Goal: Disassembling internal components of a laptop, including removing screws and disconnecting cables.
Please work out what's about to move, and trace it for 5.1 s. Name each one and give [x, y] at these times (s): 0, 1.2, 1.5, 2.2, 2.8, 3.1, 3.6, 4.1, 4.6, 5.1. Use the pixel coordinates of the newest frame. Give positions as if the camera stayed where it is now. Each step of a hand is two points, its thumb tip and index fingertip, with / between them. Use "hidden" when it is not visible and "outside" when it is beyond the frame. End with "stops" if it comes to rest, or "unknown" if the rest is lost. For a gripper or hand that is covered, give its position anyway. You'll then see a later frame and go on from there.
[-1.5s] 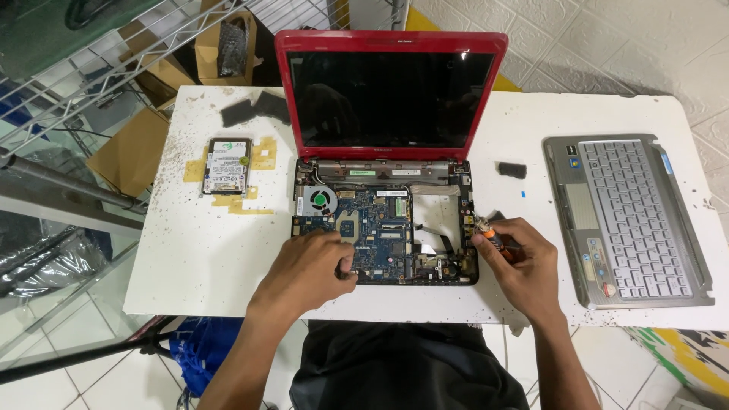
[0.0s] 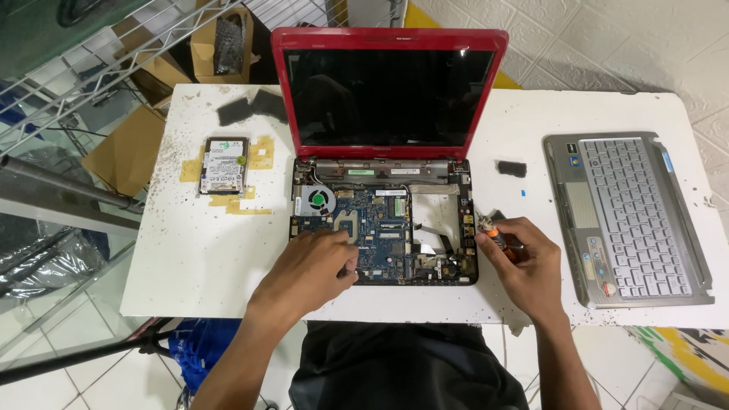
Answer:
orange and black screwdriver: [496, 236] [497, 234] [497, 234] [505, 244] [476, 228] stops
left hand: [345, 268]/[338, 282] [358, 267]/[352, 278] [357, 267]/[350, 279] [377, 237]/[381, 233] [409, 215]/[422, 199] [406, 215]/[421, 200] [405, 216]/[411, 204] [409, 219]/[415, 201] [410, 216]/[412, 203] [414, 214]/[415, 205]
right hand: [480, 236]/[486, 230] [481, 236]/[488, 229] [481, 236]/[488, 229] [493, 225]/[484, 219] [483, 231]/[459, 190] [483, 227]/[462, 189] [481, 223]/[461, 192] [478, 222]/[461, 192] [468, 213]/[458, 192] [468, 220]/[460, 194]

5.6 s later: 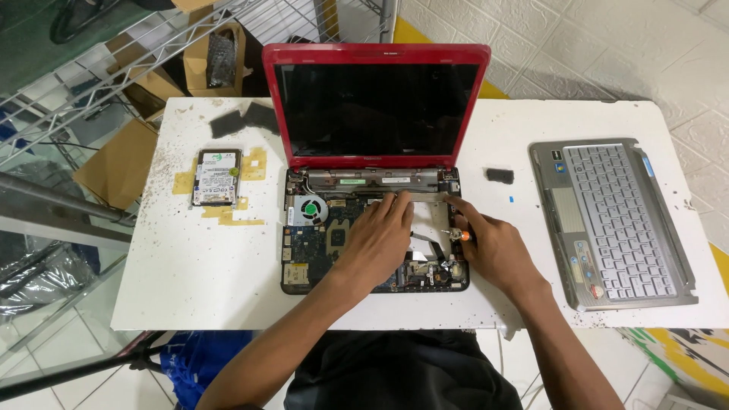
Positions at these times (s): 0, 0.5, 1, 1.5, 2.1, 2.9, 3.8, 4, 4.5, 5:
orange and black screwdriver: [462, 236] [582, 198] [545, 171] [560, 217] [439, 292] [459, 284] [490, 258] [496, 261] [491, 254] [487, 252]
small black foam pad: [499, 175] [499, 175] [517, 168] [513, 216] stops
left hand: [402, 230]/[405, 214] [398, 226]/[408, 207] [374, 207]/[382, 182] [367, 200]/[377, 175] [426, 299]/[428, 280] [425, 318]/[416, 304] [367, 199]/[387, 197] [377, 199]/[385, 200] [393, 199]/[385, 201] [398, 202]/[388, 208]
right hand: [460, 232]/[448, 202] [549, 191]/[549, 184] [529, 170]/[528, 170] [528, 226]/[528, 218] [437, 307]/[422, 288] [451, 283]/[465, 272] [491, 254]/[504, 227] [499, 254]/[502, 235] [494, 248]/[496, 225] [487, 246]/[491, 223]

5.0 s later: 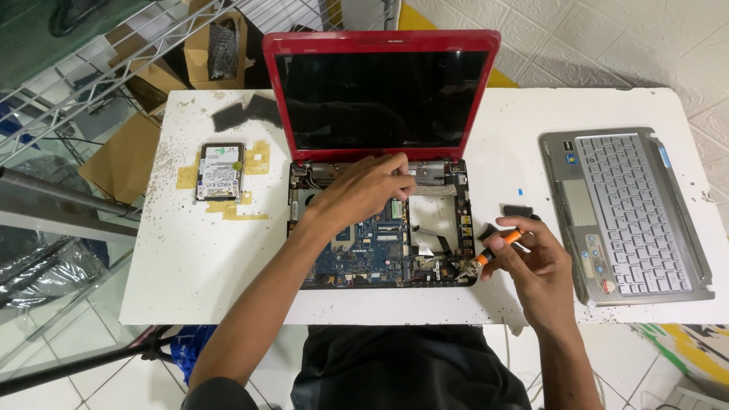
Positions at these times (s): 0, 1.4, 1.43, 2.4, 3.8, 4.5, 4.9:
orange and black screwdriver: [497, 249] [499, 249] [499, 249] [503, 249] [489, 246] [437, 181] [436, 180]
left hand: [404, 198]/[394, 204] [397, 175]/[398, 184] [397, 175]/[399, 184] [412, 190]/[404, 192] [403, 186]/[399, 184] [394, 196]/[398, 192] [399, 193]/[395, 192]
right hand: [496, 243]/[501, 220] [500, 243]/[503, 220] [500, 243]/[504, 220] [505, 243]/[507, 222] [484, 227]/[479, 213] [413, 192]/[404, 175] [411, 193]/[407, 180]

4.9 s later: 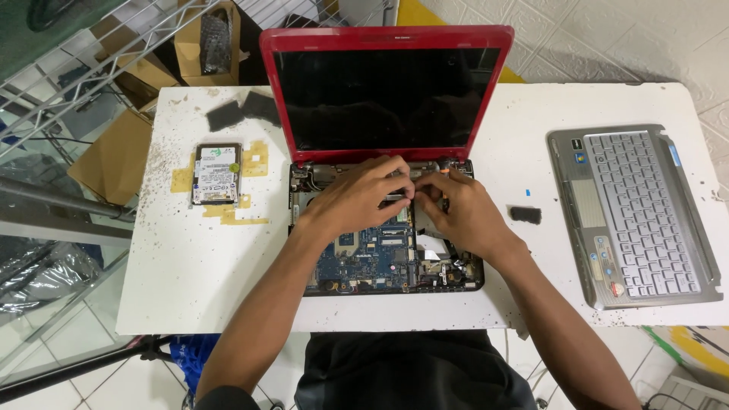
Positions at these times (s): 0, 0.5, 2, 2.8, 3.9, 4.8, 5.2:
right hand: [419, 199]/[414, 186] [420, 198]/[417, 184] [409, 210]/[415, 190] stops

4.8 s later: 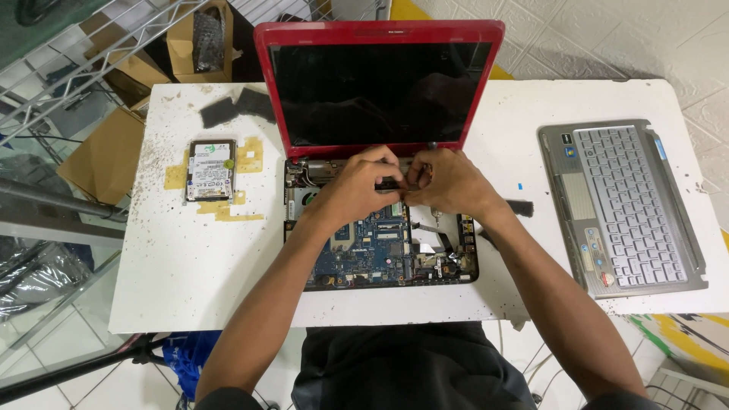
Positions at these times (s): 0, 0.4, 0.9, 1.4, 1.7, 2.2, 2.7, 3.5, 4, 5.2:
orange and black screwdriver: [432, 177] [431, 177] [431, 176] [430, 178] [429, 178] [502, 195] [464, 225] [467, 233] [474, 233] [467, 238]
thin black laptop cable: [432, 230] [432, 230] [432, 230] [432, 230] [432, 230] [432, 230] [432, 231] [436, 240] [435, 240] [433, 246]
left hand: [398, 194]/[400, 189] [403, 192]/[398, 189] [399, 192]/[398, 190] [396, 193]/[395, 191] [396, 193]/[396, 190] [399, 187]/[402, 187] [426, 205]/[426, 205] [432, 246]/[421, 241] [436, 240]/[430, 241] [431, 250]/[426, 257]
right hand: [401, 207]/[411, 186] [402, 206]/[409, 188] [401, 207]/[411, 186] [400, 207]/[410, 186] [401, 206]/[409, 188] [469, 187]/[463, 184] [443, 242]/[439, 226] [438, 244]/[434, 229] [436, 244]/[434, 234] [430, 254]/[428, 249]

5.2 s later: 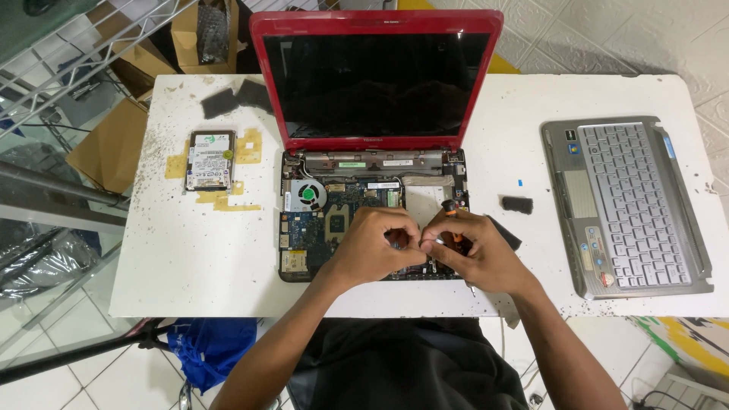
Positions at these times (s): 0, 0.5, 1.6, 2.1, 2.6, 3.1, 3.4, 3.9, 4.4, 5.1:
orange and black screwdriver: [457, 233] [463, 230] [449, 223] [446, 221] [444, 221] [443, 219] [443, 219] [443, 221] [441, 226] [447, 226]
thin black laptop cable: [424, 240] [428, 243] [411, 229] stops
left hand: [421, 245]/[415, 251] [428, 248]/[416, 251] [395, 224]/[384, 234] [394, 231]/[391, 232] [390, 232]/[390, 232] [391, 232]/[391, 232] [391, 232]/[391, 230] [391, 232]/[391, 230] [392, 231]/[391, 230] [401, 232]/[396, 229]
right hand: [419, 248]/[417, 243] [426, 240]/[422, 238] [415, 231]/[414, 221] [417, 230]/[411, 223] [415, 227]/[410, 223] [410, 228]/[410, 221] [410, 228]/[410, 221] [414, 230]/[413, 221] stops

